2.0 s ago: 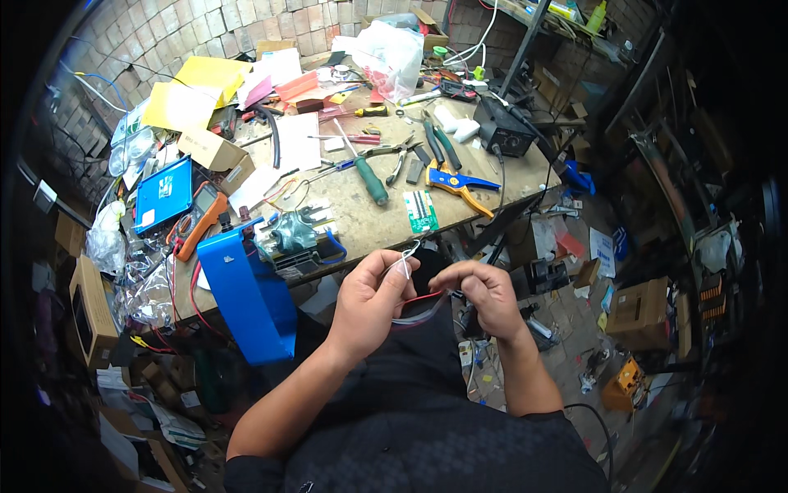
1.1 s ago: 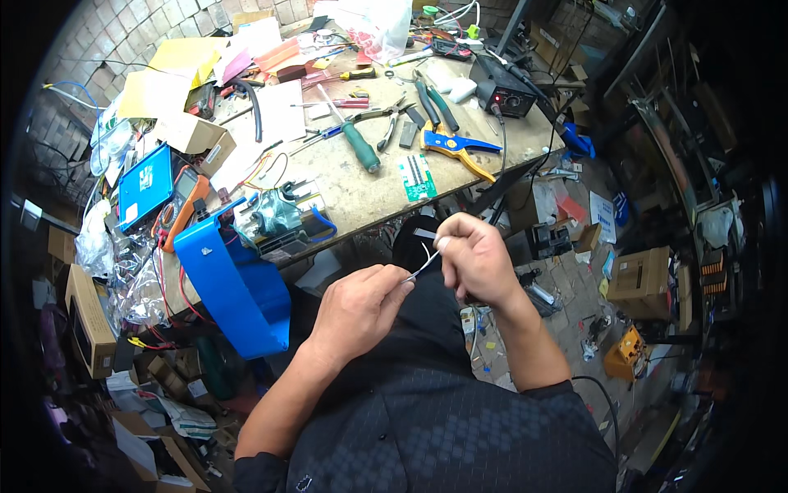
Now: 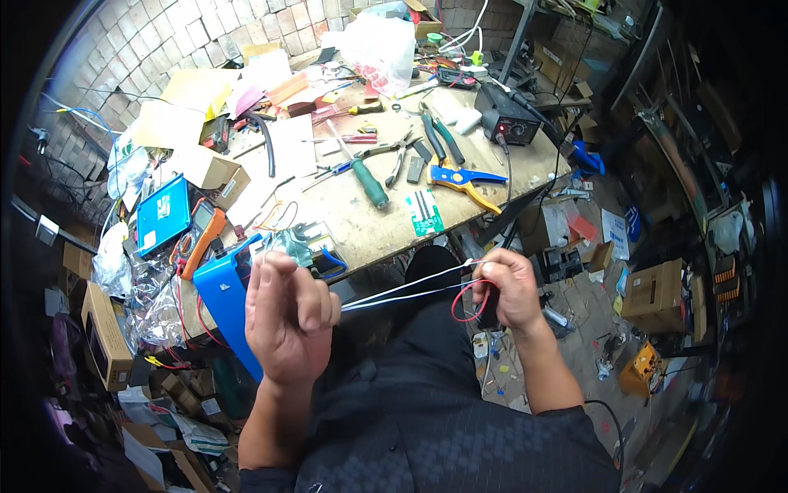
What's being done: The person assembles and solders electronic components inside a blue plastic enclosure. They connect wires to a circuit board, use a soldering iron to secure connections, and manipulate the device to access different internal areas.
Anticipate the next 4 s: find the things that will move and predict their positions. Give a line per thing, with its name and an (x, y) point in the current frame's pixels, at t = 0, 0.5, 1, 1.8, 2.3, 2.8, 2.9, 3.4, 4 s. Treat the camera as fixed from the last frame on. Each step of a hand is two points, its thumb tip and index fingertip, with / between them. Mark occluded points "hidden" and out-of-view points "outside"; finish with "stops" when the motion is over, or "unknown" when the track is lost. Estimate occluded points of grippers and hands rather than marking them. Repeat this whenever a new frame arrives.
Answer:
red and white wire harness: (449, 291) (470, 115) (384, 84) stops
blue plastic enclosure: (228, 293) (228, 293) (242, 312) (221, 244) (225, 254) stops
short blue wire: (335, 259) (335, 259) (335, 259) (323, 269) (316, 276) (323, 269) (321, 269) (318, 273) (316, 274)
left hand: (259, 270)/(289, 259) (287, 378)/(270, 354) (293, 353)/(219, 317) (219, 281)/(190, 230) (253, 313)/(226, 297) (286, 277)/(293, 267) (283, 270)/(296, 261) stops
right hand: (486, 265)/(480, 274) (485, 92)/(473, 95) (399, 219)/(398, 158) (309, 280)/(335, 231) (314, 289)/(337, 226) (326, 287)/(344, 227) stops

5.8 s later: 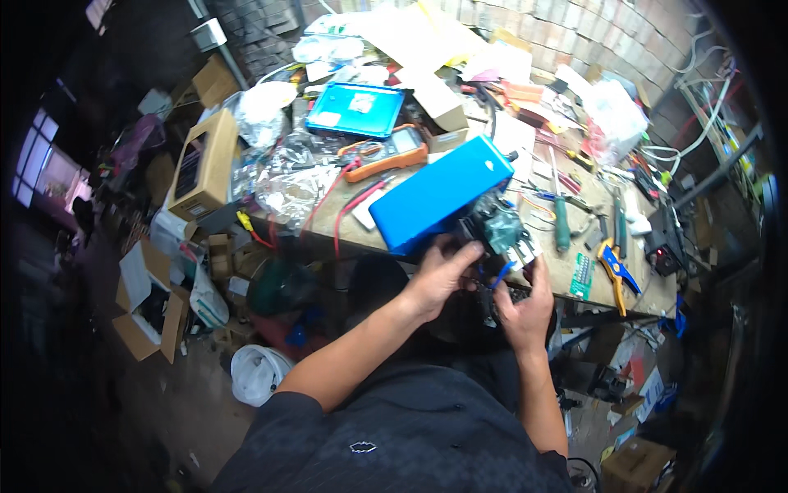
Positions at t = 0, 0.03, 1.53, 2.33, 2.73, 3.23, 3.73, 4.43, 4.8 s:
black soldering iron: (676, 230) (676, 230) (676, 230) (676, 230) (676, 230) (676, 230) (685, 280) (593, 254) (589, 250)
short blue wire: (502, 274) (499, 271) (533, 250) (537, 256) (529, 253) (528, 257) (534, 258) (536, 262) (536, 264)
left hand: (474, 244)/(473, 238) (473, 243)/(472, 238) (490, 244)/(502, 200) (483, 226)/(477, 186) (468, 203)/(476, 188) (452, 216)/(466, 188) (478, 222)/(477, 194) (488, 232)/(484, 202) (490, 234)/(483, 202)
right hand: (501, 283)/(535, 246) (499, 282)/(533, 245) (531, 255)/(523, 262) (573, 320)/(566, 309) (640, 310)/(635, 300) (688, 268)/(681, 267) (693, 298)/(688, 284) (602, 248)/(593, 247) (596, 245)/(589, 246)

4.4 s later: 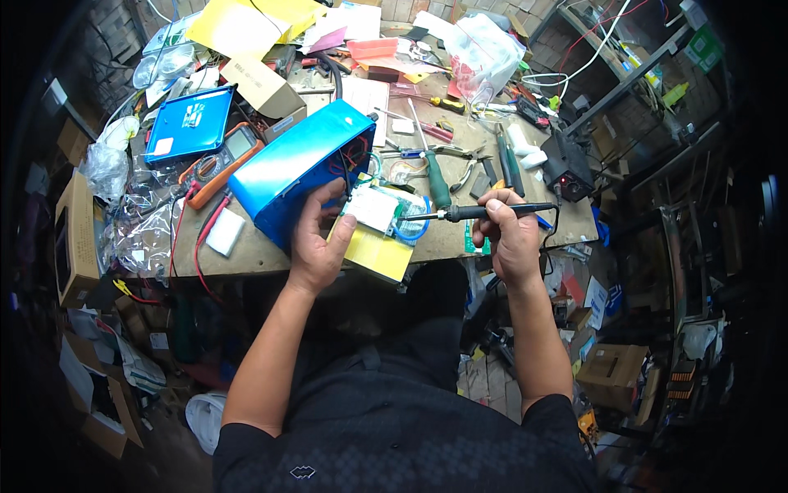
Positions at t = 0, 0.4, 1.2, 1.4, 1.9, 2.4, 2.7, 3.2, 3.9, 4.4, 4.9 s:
black soldering iron: (483, 212) (476, 208) (474, 205) (473, 203) (468, 196) (462, 181) (459, 179) (460, 181) (461, 187) (461, 189) (470, 203)
right hand: (493, 200)/(483, 201) (487, 198)/(478, 201) (467, 198)/(459, 202) (464, 197)/(458, 199) (459, 190)/(456, 194) (451, 182)/(449, 182) (446, 181)/(444, 180) (449, 183)/(445, 181) (451, 179)/(449, 182) (454, 181)/(452, 186) (459, 197)/(456, 199)

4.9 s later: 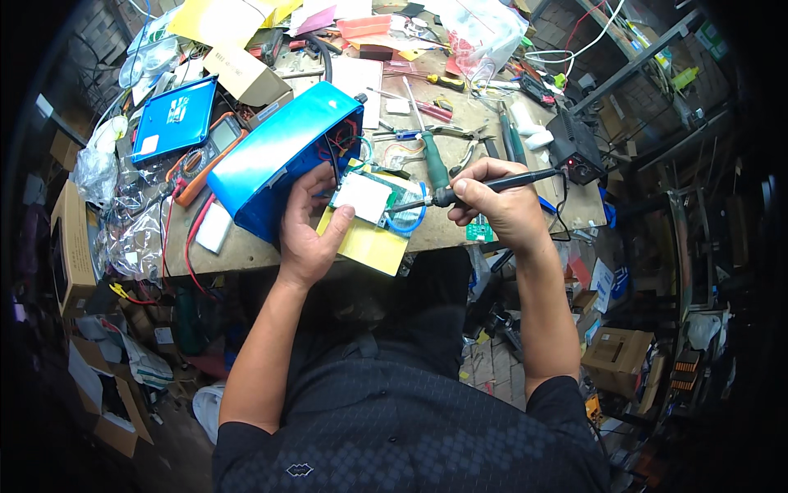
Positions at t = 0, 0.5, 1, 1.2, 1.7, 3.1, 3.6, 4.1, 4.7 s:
black soldering iron: (469, 191) (473, 197) (470, 192) (470, 189) (470, 183) (475, 209) (477, 217) (472, 191) (466, 179)
left hand: (350, 208)/(327, 167) (354, 214)/(324, 172) (401, 234)/(355, 178) (404, 230)/(353, 187) (404, 230)/(359, 200) (402, 226)/(359, 196) (403, 228)/(360, 194) (405, 229)/(359, 196) (410, 233)/(357, 196)
right hand: (458, 183)/(455, 185) (459, 188)/(458, 191) (455, 185)/(453, 188) (455, 181)/(453, 185) (454, 173)/(453, 178) (457, 196)/(457, 204) (460, 207)/(459, 209) (459, 187)/(458, 187) (456, 173)/(454, 174)

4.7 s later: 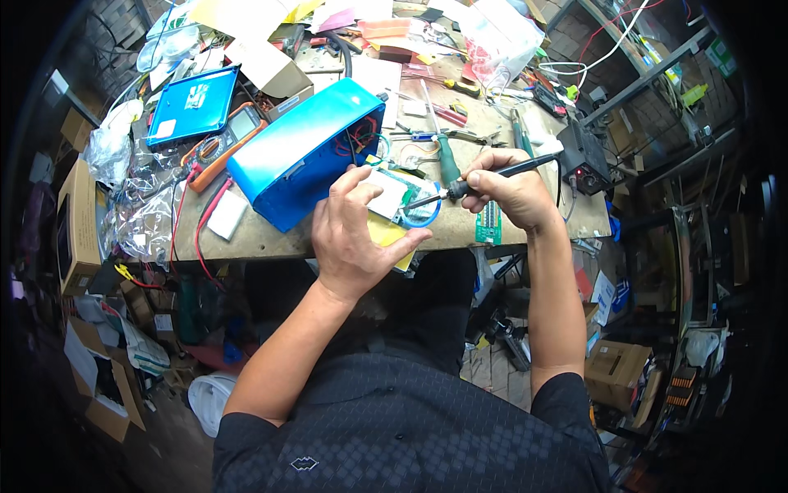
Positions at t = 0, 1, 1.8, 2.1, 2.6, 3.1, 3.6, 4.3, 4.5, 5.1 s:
black soldering iron: (479, 181) (470, 168) (467, 168) (467, 168) (466, 168) (466, 168) (466, 168) (525, 175) (541, 196) (560, 272)
short blue wire: (435, 216) (435, 214) (435, 214) (435, 214) (434, 214) (434, 214) (434, 215) (434, 220) (435, 215) (439, 154)
left hand: (422, 231)/(374, 191) (419, 229)/(376, 188) (418, 230)/(374, 189) (417, 229)/(374, 189) (415, 229)/(373, 188) (416, 229)/(373, 188) (418, 229)/(373, 188) (413, 240)/(400, 211) (412, 232)/(408, 220) (450, 122)/(449, 120)
right hand: (470, 175)/(467, 176) (463, 165)/(459, 164) (461, 162)/(456, 161) (459, 160)/(456, 161) (459, 162)/(455, 161) (459, 160)/(455, 162) (458, 159)/(454, 160) (533, 162)/(519, 161) (554, 186)/(538, 182) (574, 266)/(564, 261)

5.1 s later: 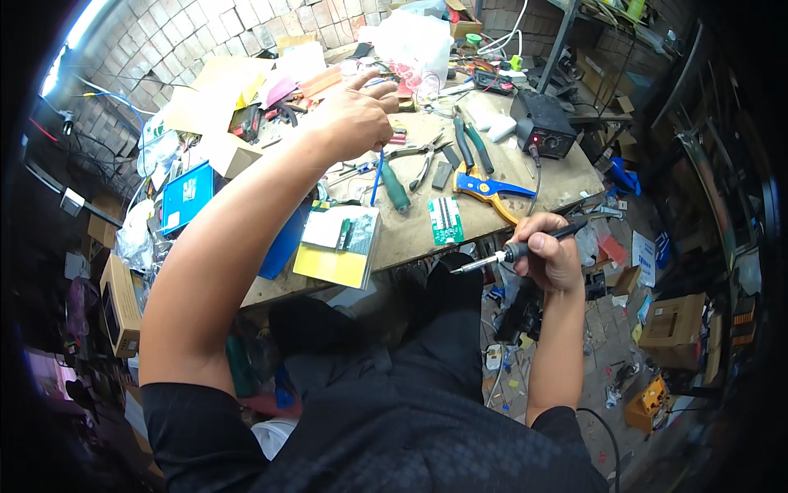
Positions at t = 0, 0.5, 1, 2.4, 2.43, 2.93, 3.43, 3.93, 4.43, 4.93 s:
blue plastic enclosure: (283, 243) (283, 243) (283, 243) (265, 211) (264, 212) (256, 215) (263, 221) (270, 223) (281, 222) (298, 221)
battery pack with circuit board: (337, 244) (337, 244) (337, 244) (337, 244) (337, 244) (327, 249) (344, 240) (348, 229) (353, 227) (368, 224)
black soldering iron: (521, 250) (531, 256) (549, 212) (428, 228) (426, 230) (425, 245) (412, 270) (392, 289) (356, 291) (351, 292)
left hand: (376, 147)/(376, 146) (359, 185)/(413, 111) (298, 297)/(277, 261) (300, 215)/(313, 199) (299, 216)/(312, 200) (280, 232)/(291, 211) (295, 254)/(303, 223) (316, 220)/(315, 210) (327, 213)/(324, 202) (333, 215)/(328, 202)
right hand: (533, 239)/(523, 237) (538, 245)/(529, 245) (563, 204)/(553, 199) (450, 239)/(444, 218) (450, 244)/(443, 222) (448, 252)/(434, 234) (442, 268)/(423, 263) (392, 293)/(391, 274) (350, 296)/(354, 277) (344, 293)/(348, 277)

